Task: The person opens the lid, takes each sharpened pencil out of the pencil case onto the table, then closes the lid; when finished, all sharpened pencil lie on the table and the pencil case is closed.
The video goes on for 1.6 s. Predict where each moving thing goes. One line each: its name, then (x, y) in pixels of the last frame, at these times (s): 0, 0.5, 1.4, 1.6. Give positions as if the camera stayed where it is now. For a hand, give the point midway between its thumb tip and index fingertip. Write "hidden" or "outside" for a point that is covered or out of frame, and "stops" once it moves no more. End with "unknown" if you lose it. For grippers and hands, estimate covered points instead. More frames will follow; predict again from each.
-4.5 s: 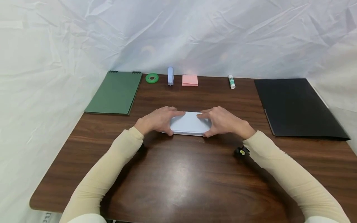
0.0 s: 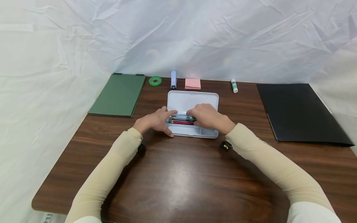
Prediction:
red pencil: (190, 123) (190, 121) (198, 117) (203, 116)

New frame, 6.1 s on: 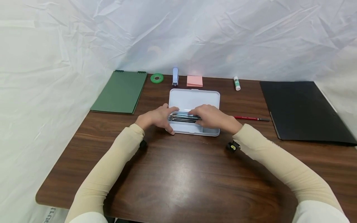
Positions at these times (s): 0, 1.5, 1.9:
green pencil: hidden (194, 122) (203, 120)

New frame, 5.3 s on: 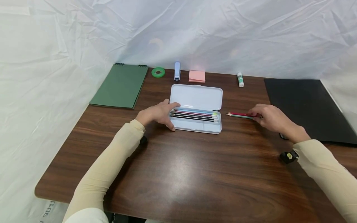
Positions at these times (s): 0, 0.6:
right hand: (255, 117) (229, 108)

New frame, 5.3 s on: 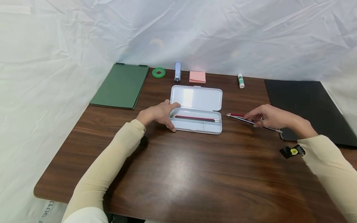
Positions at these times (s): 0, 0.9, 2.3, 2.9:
right hand: (251, 123) (252, 124) (256, 119) (245, 111)

